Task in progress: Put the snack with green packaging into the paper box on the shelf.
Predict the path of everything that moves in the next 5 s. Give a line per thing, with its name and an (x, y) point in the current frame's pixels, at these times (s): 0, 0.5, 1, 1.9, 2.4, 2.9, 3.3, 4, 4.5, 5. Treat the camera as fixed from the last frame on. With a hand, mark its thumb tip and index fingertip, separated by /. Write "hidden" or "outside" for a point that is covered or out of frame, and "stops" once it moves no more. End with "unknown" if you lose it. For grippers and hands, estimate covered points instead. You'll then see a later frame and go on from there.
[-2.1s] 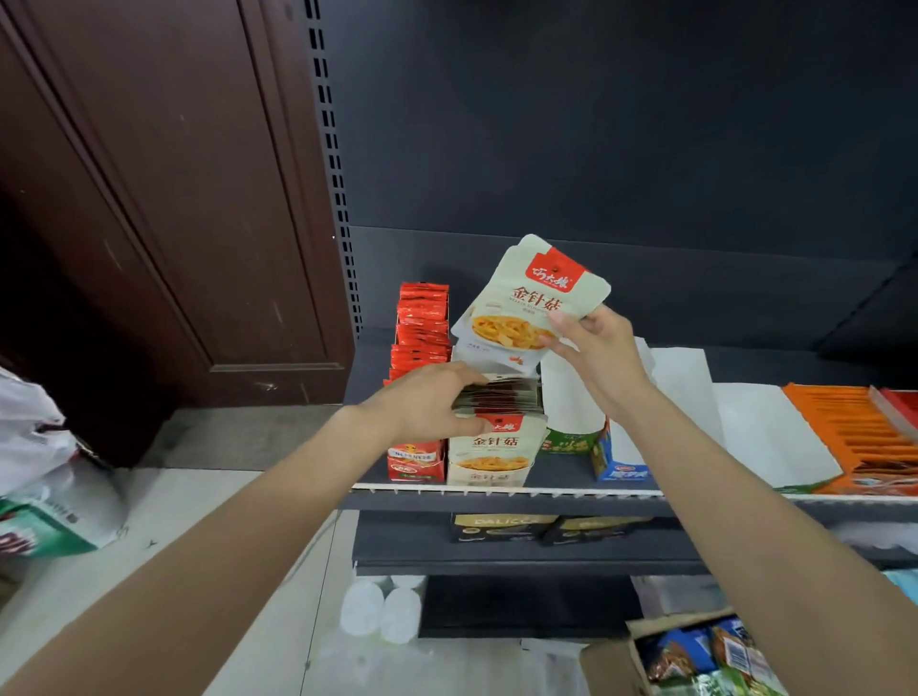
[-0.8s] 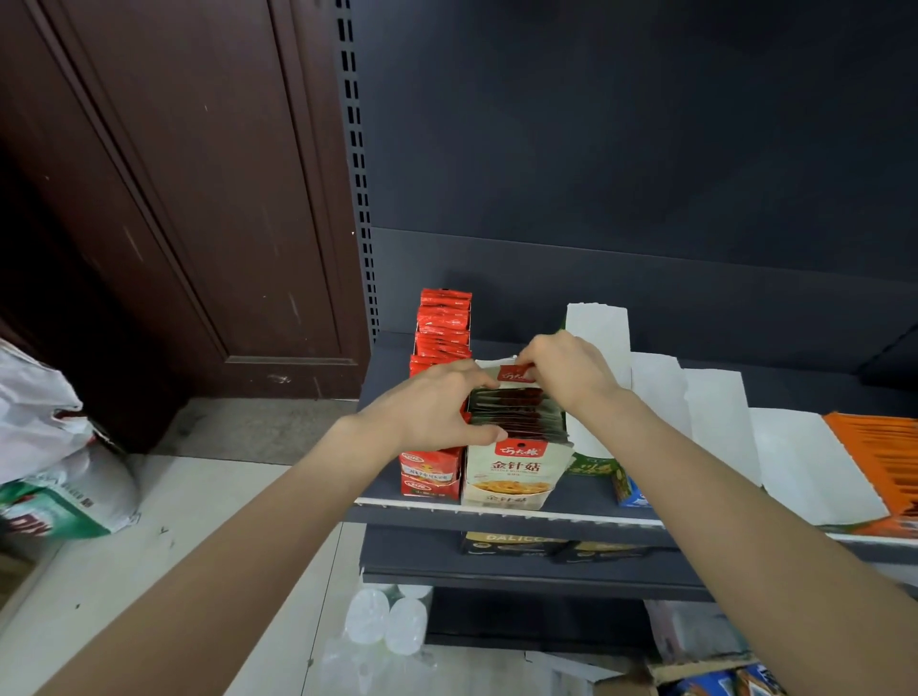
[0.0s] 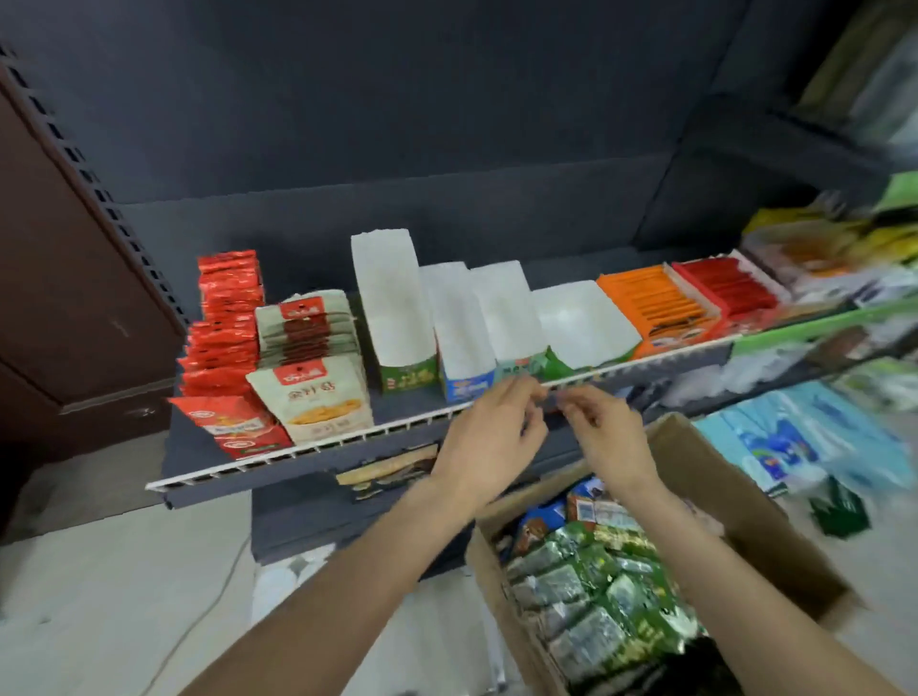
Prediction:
bunch of green snack packets: (625, 542) (659, 541) (668, 535) (719, 520) (708, 490) (672, 447) (659, 418) (402, 229) (400, 214) (394, 236)
left hand: (538, 404)/(545, 385) (622, 543)/(619, 507) (625, 538)/(623, 519) (670, 511)/(672, 487) (663, 491)/(685, 465) (676, 417)/(651, 412) (646, 428)/(631, 400) (365, 212)/(367, 207) (356, 189)/(357, 193) (373, 242)/(379, 239)
right hand: (568, 401)/(554, 392) (654, 579)/(666, 519) (682, 551)/(687, 550) (727, 504)/(748, 499) (719, 483)/(708, 488) (662, 480)/(691, 468) (660, 415)/(664, 403) (433, 235)/(436, 220) (443, 219)/(443, 209) (409, 239)/(415, 222)

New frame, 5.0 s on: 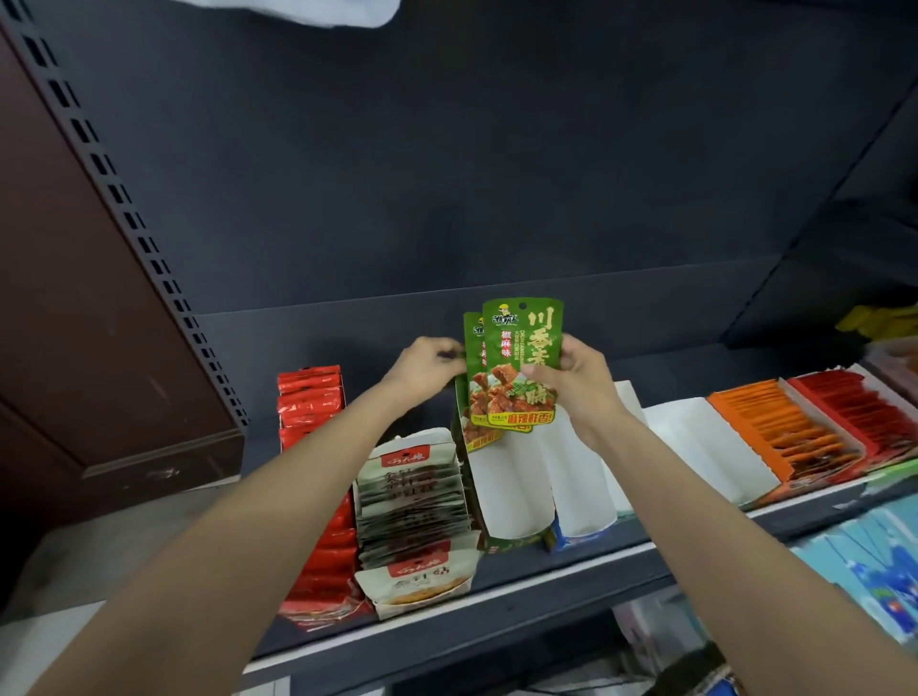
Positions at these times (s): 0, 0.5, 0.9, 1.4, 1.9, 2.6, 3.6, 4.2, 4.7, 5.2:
bunch of green snack packets: (508, 369) (492, 376) (488, 382) (484, 419) (500, 429) (587, 496) (587, 496) hidden hidden hidden
bunch of green snack packets: hidden hidden hidden hidden hidden outside (793, 680) (532, 443) (490, 409) (486, 432)
left hand: (470, 364)/(474, 356) (444, 317)/(471, 351) (444, 333)/(463, 339) (456, 375)/(471, 362) (501, 394)/(508, 379) outside outside (546, 421)/(540, 415) (480, 373)/(485, 370) (480, 390)/(480, 371)
right hand: (520, 368)/(524, 345) (494, 378)/(495, 355) (488, 385)/(495, 366) (493, 384)/(483, 382) (540, 419)/(522, 406) outside outside/(859, 654) (553, 465)/(556, 452) (511, 418)/(507, 407) (510, 391)/(504, 379)

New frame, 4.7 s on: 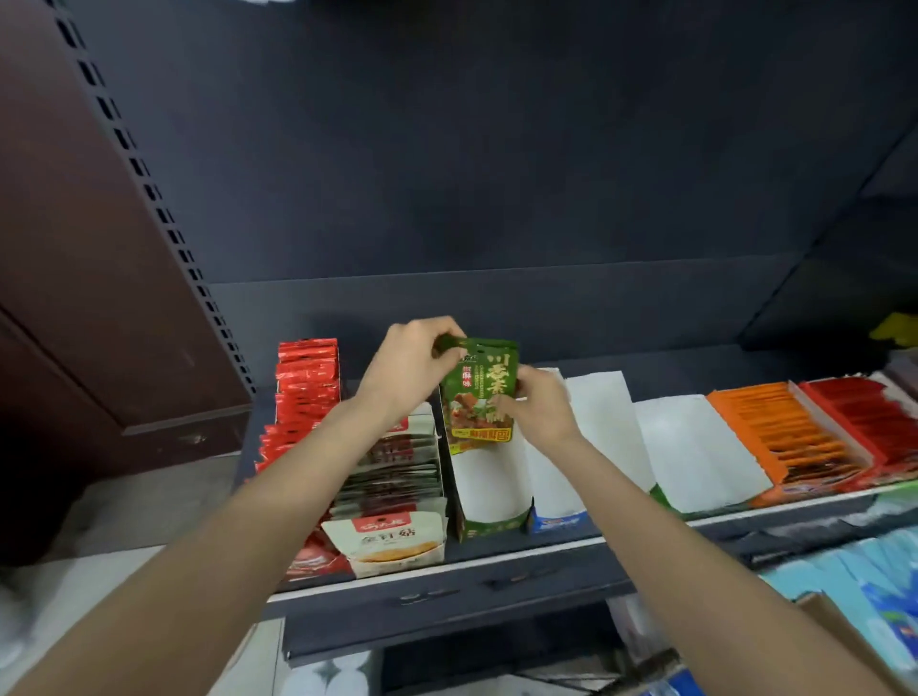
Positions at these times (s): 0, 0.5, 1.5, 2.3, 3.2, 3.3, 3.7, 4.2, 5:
bunch of green snack packets: (479, 390) (475, 413) (464, 401) (464, 401) (464, 401) (464, 401) (464, 401) hidden hidden
bunch of green snack packets: hidden hidden outside outside (695, 610) (657, 544) (542, 417) (510, 387) (481, 429)
left hand: (461, 350)/(466, 348) (464, 369)/(466, 351) outside outside (694, 584)/(626, 530) (674, 548)/(609, 470) (535, 408)/(565, 413) (486, 374)/(487, 373) (463, 388)/(465, 375)
right hand: (494, 398)/(491, 387) (494, 372)/(490, 360) outside outside (719, 586)/(705, 585) (664, 520)/(664, 532) (547, 399)/(552, 393) (512, 375)/(525, 366) (490, 383)/(494, 381)

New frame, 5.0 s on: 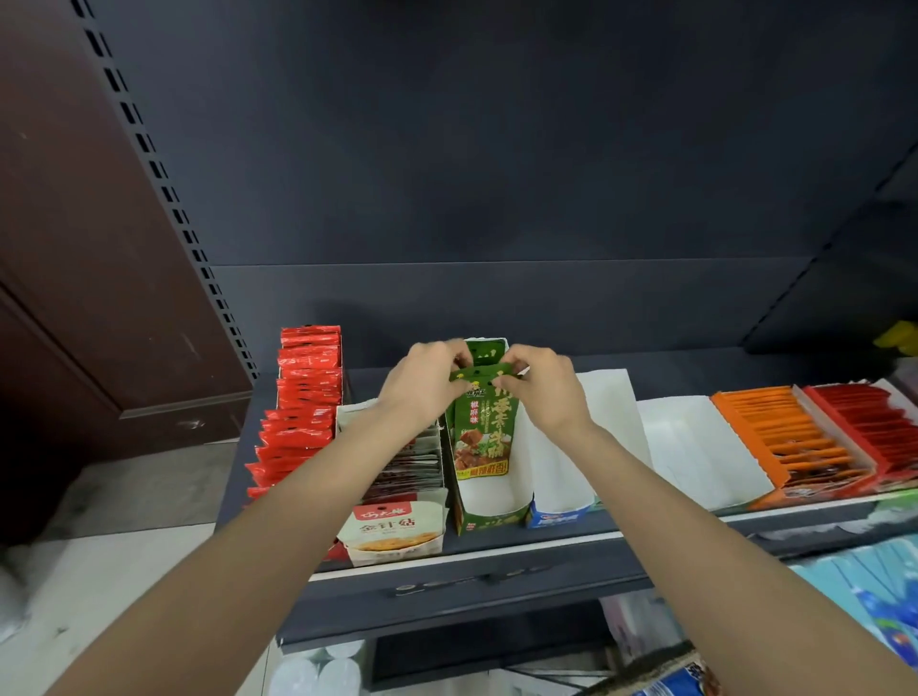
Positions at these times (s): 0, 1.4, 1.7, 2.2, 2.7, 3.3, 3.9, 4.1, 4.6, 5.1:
bunch of green snack packets: hidden outside outside outside (711, 607) (499, 401) (489, 412) (484, 434) (504, 465) (502, 445)
left hand: (467, 380)/(469, 367) outside outside outside (733, 647)/(730, 599) (489, 359)/(487, 364) (466, 376)/(471, 353) (442, 391)/(457, 379) (521, 408)/(520, 392) outside
right hand: (494, 376)/(498, 373) outside outside outside (739, 576)/(732, 602) (528, 376)/(528, 392) (513, 393)/(511, 393) (504, 399)/(499, 395) (557, 423)/(535, 412) outside/(710, 690)

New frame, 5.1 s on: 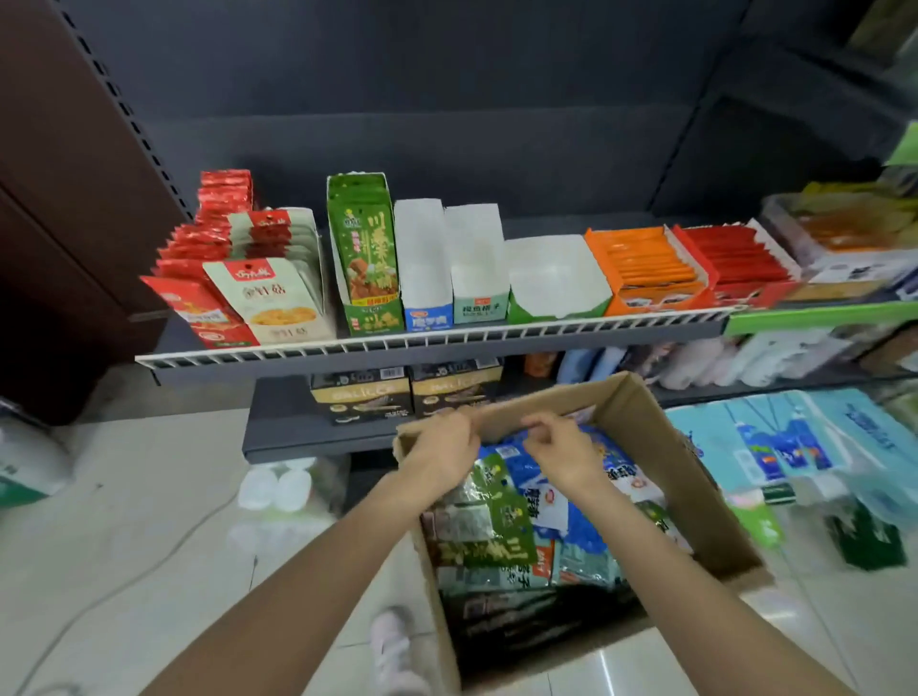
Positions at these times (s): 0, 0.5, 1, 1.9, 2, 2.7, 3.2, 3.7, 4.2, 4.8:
bunch of green snack packets: (485, 517) (508, 513) (531, 467) (355, 222) (354, 226) (372, 261) (378, 278) (364, 251) stops
single green snack packet: (606, 498) (606, 498) (606, 498) (606, 498) (606, 498) (606, 498) (606, 498) (606, 498) (600, 467) (634, 449)
left hand: (470, 430)/(477, 422) (495, 559)/(493, 472) (522, 440)/(516, 420) (323, 178)/(321, 176) (325, 176)/(322, 173) (327, 208)/(341, 205) (364, 210)/(380, 196) (557, 443)/(554, 421) (555, 528)/(548, 481) (615, 479)/(594, 413)
right hand: (525, 436)/(519, 421) (513, 472)/(535, 504) (546, 435)/(556, 407) (370, 192)/(367, 196) (365, 192)/(364, 197) (378, 207)/(372, 201) (407, 225)/(394, 214) (604, 455)/(600, 448) (638, 489)/(618, 478) (621, 424)/(627, 421)

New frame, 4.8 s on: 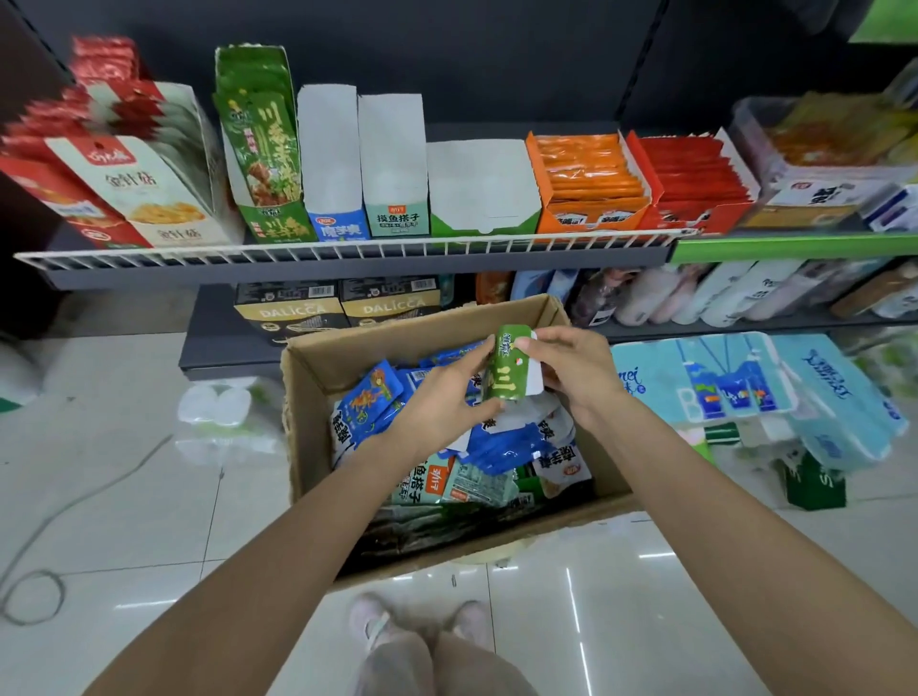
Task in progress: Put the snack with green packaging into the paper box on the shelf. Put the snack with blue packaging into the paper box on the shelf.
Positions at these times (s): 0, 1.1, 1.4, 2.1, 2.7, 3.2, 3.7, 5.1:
single green snack packet: (508, 364) (284, 138) (258, 163) (226, 87) (260, 143) (266, 153) (252, 143) (254, 152)
blue and white snack packet: (534, 376) (255, 144) (229, 149) (271, 38) (278, 30) (296, 86) (295, 95) (320, 136)
left hand: (502, 399)/(491, 331) (269, 161)/(249, 154) (258, 129)/(247, 145) (215, 6)/(195, 2) (239, 79)/(227, 71) (257, 106)/(250, 26) (260, 66)/(265, 30) (376, 403)/(382, 393)
right hand: (513, 342)/(520, 340) (285, 89)/(281, 107) (279, 99)/(241, 70) (338, 45)/(304, 43) (330, 23)/(332, 32) (327, 63)/(325, 75) (318, 73)/(315, 58) (485, 386)/(480, 394)

